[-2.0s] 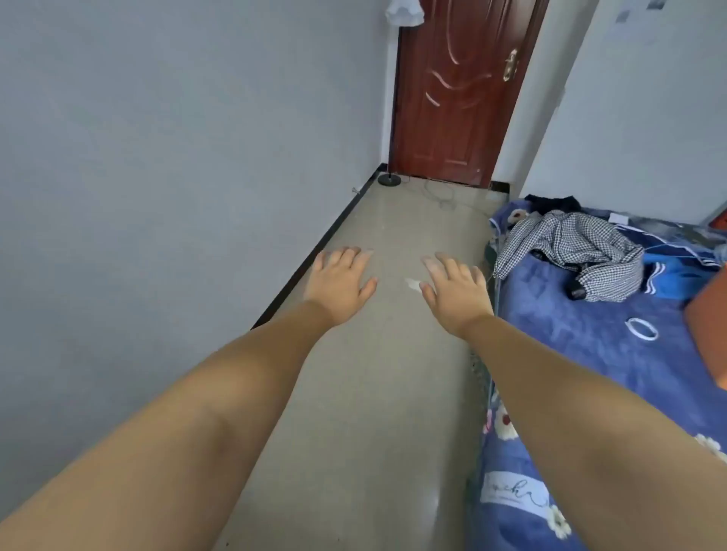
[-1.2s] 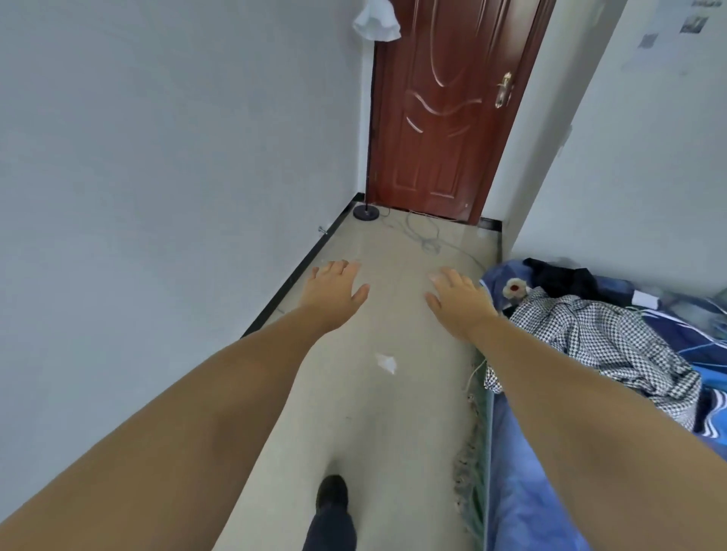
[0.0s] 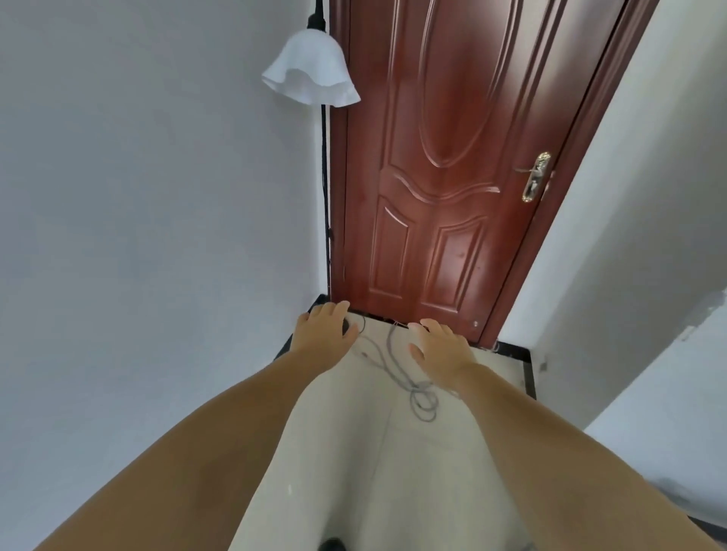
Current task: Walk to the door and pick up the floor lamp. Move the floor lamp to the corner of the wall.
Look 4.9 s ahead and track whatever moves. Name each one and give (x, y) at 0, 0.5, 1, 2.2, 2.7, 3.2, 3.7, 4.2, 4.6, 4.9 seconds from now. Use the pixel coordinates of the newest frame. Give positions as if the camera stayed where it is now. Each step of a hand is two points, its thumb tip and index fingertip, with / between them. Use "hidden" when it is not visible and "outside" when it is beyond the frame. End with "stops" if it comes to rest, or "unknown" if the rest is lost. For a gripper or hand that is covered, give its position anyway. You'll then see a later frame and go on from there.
black floor lamp with white shade: (326, 199) (326, 199) (326, 199) (326, 199) (314, 209) (312, 200) (280, 200) (187, 333) outside hidden
black lamp cord with inline switch: (331, 236) (331, 236) (331, 236) (308, 244) (301, 233) (310, 223) (291, 243) (232, 386) outside hidden
left hand: (353, 324)/(346, 305) (372, 235)/(365, 230) (353, 223)/(343, 226) (309, 216)/(313, 214) (331, 218)/(332, 215) (329, 208)/(328, 205) (293, 205)/(299, 205) (214, 330)/(228, 331) outside unknown
right hand: (412, 343)/(413, 327) (402, 239)/(403, 232) (371, 235)/(372, 233) (367, 275)/(368, 281) (323, 254)/(323, 257) (322, 247)/(326, 251) (302, 262)/(307, 264) (249, 394)/(251, 390) outside unknown

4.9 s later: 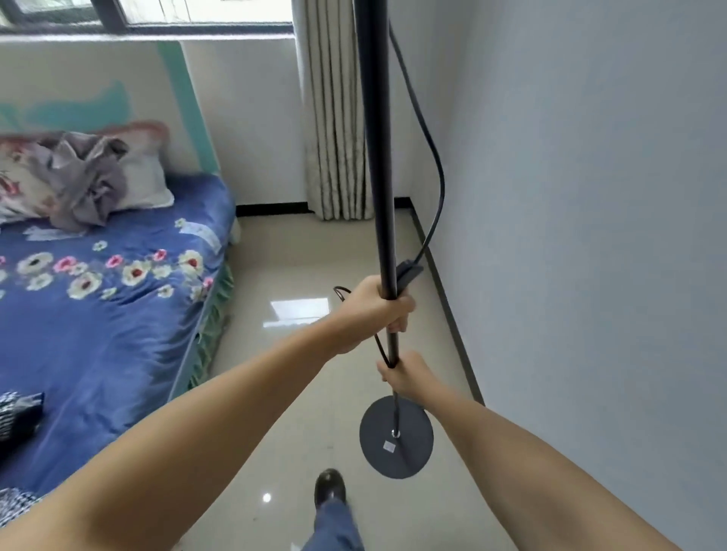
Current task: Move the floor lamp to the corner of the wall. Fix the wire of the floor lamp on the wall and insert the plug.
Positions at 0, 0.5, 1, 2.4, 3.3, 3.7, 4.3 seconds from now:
black floor lamp with white shade: (387, 270) (366, 99) (377, 60) (408, 141) stops
black lamp cord with inline switch: (377, 339) (359, 152) (373, 100) (396, 147) (425, 163) (428, 161) (431, 167)
left hand: (405, 307)/(398, 308) (375, 138)/(368, 129) (383, 91)/(380, 84) (405, 123)/(402, 127) (428, 161)/(425, 165) (430, 162)/(429, 162) (432, 160)/(431, 160)
right hand: (384, 366)/(387, 373) (365, 202)/(366, 202) (376, 146)/(376, 143) (405, 153)/(408, 159) (430, 165)/(428, 170) (434, 161)/(430, 166) (434, 187)/(428, 190)

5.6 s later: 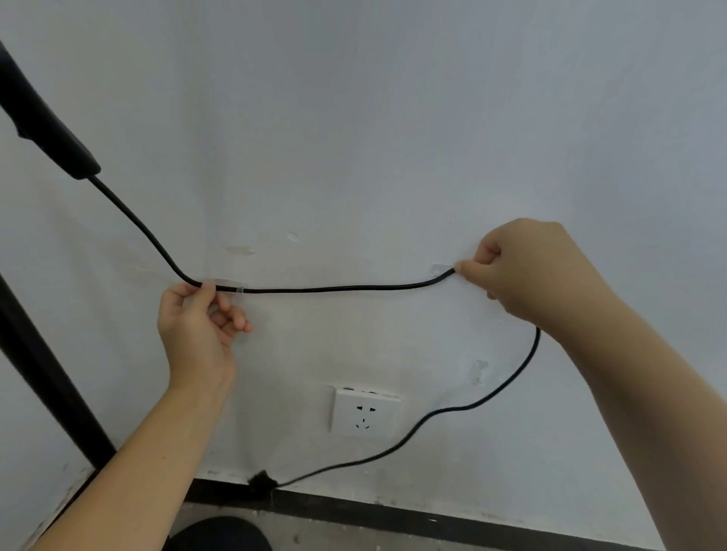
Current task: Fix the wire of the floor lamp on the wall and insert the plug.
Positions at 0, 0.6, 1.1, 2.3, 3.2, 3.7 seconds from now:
black lamp cord with inline switch: (352, 287) (361, 280) (412, 273) (407, 261) (423, 248) (423, 242)
left hand: (211, 285)/(205, 292) (212, 280)/(206, 285) (342, 334)/(346, 362) (396, 512)/(397, 543) (361, 488)/(363, 506) (360, 478)/(346, 499)
right hand: (465, 260)/(488, 283) (477, 286)/(473, 316) (462, 391)/(434, 411) (428, 420)/(419, 439) (399, 469)/(394, 474) (417, 475)/(414, 485)

